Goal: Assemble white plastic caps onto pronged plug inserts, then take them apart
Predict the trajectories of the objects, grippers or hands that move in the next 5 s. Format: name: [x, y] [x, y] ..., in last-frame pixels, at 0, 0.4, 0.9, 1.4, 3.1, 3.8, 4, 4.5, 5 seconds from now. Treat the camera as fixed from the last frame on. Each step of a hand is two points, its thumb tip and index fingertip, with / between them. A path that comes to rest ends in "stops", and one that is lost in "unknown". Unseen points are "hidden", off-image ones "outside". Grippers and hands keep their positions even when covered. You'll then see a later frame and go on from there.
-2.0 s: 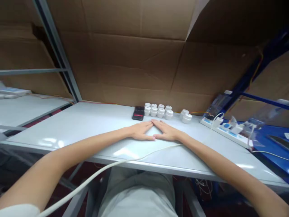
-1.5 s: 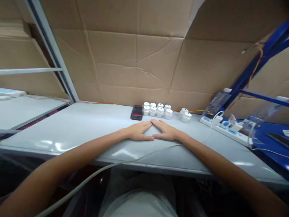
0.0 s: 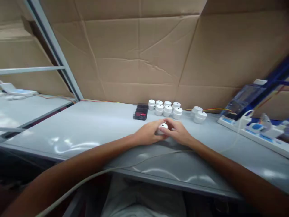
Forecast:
white plastic cap: [163, 127] [162, 127] [165, 130] [155, 122] [159, 139] [158, 141] stops
white pronged plug insert: [161, 132] [161, 130] [161, 128] [160, 125] hidden [187, 114] [187, 114] stops
left hand: [168, 136]/[169, 126] [170, 136]/[163, 124] [174, 136]/[161, 132] [156, 110]/[154, 122] [166, 136]/[163, 136] [165, 137]/[162, 141] [166, 137]/[162, 142] [166, 138]/[161, 143] [167, 138]/[163, 138]
right hand: [160, 127]/[161, 126] [163, 120]/[162, 124] [161, 120]/[165, 134] [163, 128]/[157, 121] unknown

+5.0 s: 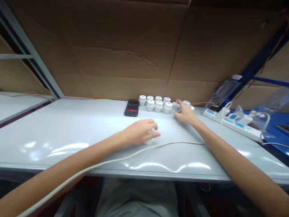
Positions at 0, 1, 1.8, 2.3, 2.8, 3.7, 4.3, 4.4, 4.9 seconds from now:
white plastic cap: [143, 98] [145, 103] [167, 116] [160, 127] stops
white pronged plug insert: [143, 104] [145, 108] [161, 118] [149, 106] [168, 109] [179, 108] stops
white plastic cap: [150, 103] [150, 103] [150, 103] [150, 103] [150, 103] [150, 103] [153, 105] [157, 109] [162, 111]
left hand: [159, 133]/[155, 133] [144, 110]/[144, 105] [166, 119]/[161, 116] [145, 106]/[145, 108] [161, 123]/[160, 114] [159, 124]/[158, 127] [156, 111]/[155, 103] [158, 115]/[158, 107] [166, 114]/[162, 110]
right hand: [176, 113]/[176, 100] [162, 118]/[158, 112] [163, 106]/[162, 117] [164, 129]/[152, 125] [166, 112]/[168, 111] [179, 109]/[178, 105] [163, 113]/[162, 107] [160, 115]/[160, 106] [165, 104]/[164, 113]

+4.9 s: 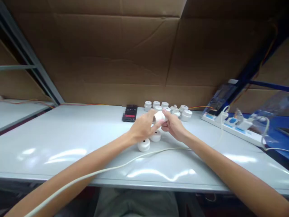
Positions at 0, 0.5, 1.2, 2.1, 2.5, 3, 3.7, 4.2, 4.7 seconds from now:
white plastic cap: [159, 117] [158, 117] [160, 124] [162, 126] [163, 129] [164, 131] stops
white pronged plug insert: [152, 117] [153, 118] [152, 116] [151, 124] [147, 119] [151, 112] hidden hidden hidden
white plastic cap: [167, 110] [167, 110] [167, 110] [167, 110] [167, 110] [167, 110] [167, 113] [164, 111] [163, 121]
white pronged plug insert: [166, 115] [166, 115] [166, 115] [166, 115] [166, 115] [166, 115] [162, 113] [158, 112] [154, 113]
left hand: [162, 120]/[158, 116] [153, 113]/[153, 116] [152, 117]/[151, 115] [151, 130]/[154, 121] [149, 123]/[147, 118] [151, 114]/[150, 110] [166, 125]/[165, 116] [159, 107]/[157, 113] [152, 115]/[151, 114]
right hand: [160, 110]/[160, 119] [160, 115]/[160, 113] [162, 128]/[156, 121] [156, 126]/[153, 123] [159, 124]/[157, 121] [168, 117]/[167, 109] [166, 114]/[167, 112] [162, 112]/[161, 115] [162, 122]/[158, 118]

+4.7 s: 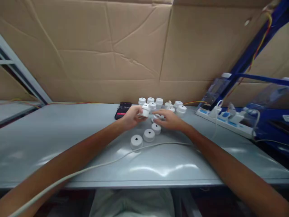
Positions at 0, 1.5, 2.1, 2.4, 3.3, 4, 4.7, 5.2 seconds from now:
white pronged plug insert: [146, 110] [155, 109] stops
white plastic cap: [153, 105] [163, 106] [164, 99] [164, 112] [161, 117] [155, 122] [149, 127] [149, 127]
white pronged plug insert: [152, 110] hidden [156, 98] [147, 95] [137, 105] [136, 106] [137, 105] hidden
white plastic cap: [142, 100] [142, 100] [142, 100] [142, 100] [142, 100] [145, 94] [167, 107] [166, 110]
white pronged plug insert: hidden hidden hidden hidden hidden [144, 100] [154, 108] [164, 115]
left hand: [144, 112]/[143, 111] [157, 111]/[160, 104] [156, 91]/[154, 98] [147, 98]/[146, 96] [137, 108]/[135, 103] [148, 99]/[145, 95] [139, 104]/[139, 101] [157, 99]/[155, 97]
right hand: [155, 119]/[151, 114] [165, 105]/[165, 105] [164, 103]/[162, 100] [165, 116]/[158, 109] [163, 120]/[158, 116] [158, 115]/[157, 105] [159, 108]/[161, 105] [163, 100]/[162, 106]

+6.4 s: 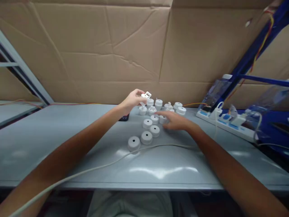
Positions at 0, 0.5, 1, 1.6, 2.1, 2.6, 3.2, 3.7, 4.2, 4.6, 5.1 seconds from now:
white plastic cap: [163, 119] [159, 125] stops
white pronged plug insert: [146, 96] [152, 106] [142, 103] stops
white plastic cap: [159, 102] [159, 102] [159, 102] [162, 101] [182, 97] [183, 95] [174, 122] stops
white pronged plug insert: [158, 107] hidden hidden hidden hidden [161, 91] [160, 102] stops
white plastic cap: [150, 102] [150, 102] [150, 102] hidden hidden hidden hidden [152, 102] [150, 117] [149, 130] [146, 144]
white pronged plug insert: [150, 106] [150, 106] [150, 106] [150, 106] [150, 106] [150, 106] [150, 106] [150, 106] [150, 106] [150, 106] [139, 144]
left hand: [147, 102]/[145, 95] [157, 112]/[153, 105] [164, 114]/[163, 107] [163, 104]/[162, 99] [182, 103]/[180, 95] [165, 87]/[164, 91] [162, 105]/[161, 99] [155, 105]/[156, 101] [172, 101]/[181, 89] [164, 109]/[170, 100] [150, 153]/[152, 142]
right hand: [165, 124]/[154, 115] [163, 113]/[159, 110] [172, 107]/[168, 106] [175, 101]/[175, 99] [184, 88]/[181, 96] [176, 102]/[173, 98] [169, 117]/[168, 117] [169, 113]/[168, 116] [170, 98]/[170, 96] [162, 108]/[162, 108] [144, 135]/[143, 128]

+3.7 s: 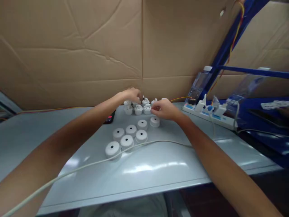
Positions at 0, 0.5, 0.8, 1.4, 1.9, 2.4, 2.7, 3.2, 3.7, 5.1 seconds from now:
white plastic cap: [136, 101] [135, 116] [133, 131] [129, 147] [129, 123] [129, 101] [136, 103] [148, 115] [150, 115] [148, 120]
white pronged plug insert: hidden hidden [124, 129] [122, 149] [136, 123] [121, 105] [128, 107] [130, 96] [138, 100] [135, 102]
left hand: [140, 103]/[141, 99] [154, 98]/[163, 85] [148, 108]/[153, 97] [133, 157]/[136, 144] [129, 128]/[128, 119] [125, 97]/[125, 107] [129, 102]/[128, 107] [136, 101]/[135, 96] [142, 105]/[139, 98] [138, 110]/[136, 111]
right hand: [154, 111]/[153, 114] [151, 95]/[153, 93] [144, 107]/[145, 106] [122, 140]/[122, 132] [127, 109]/[129, 122] [136, 110]/[135, 105] [135, 106]/[134, 103] [149, 119]/[143, 113] [150, 118]/[146, 113] [166, 107]/[167, 104]

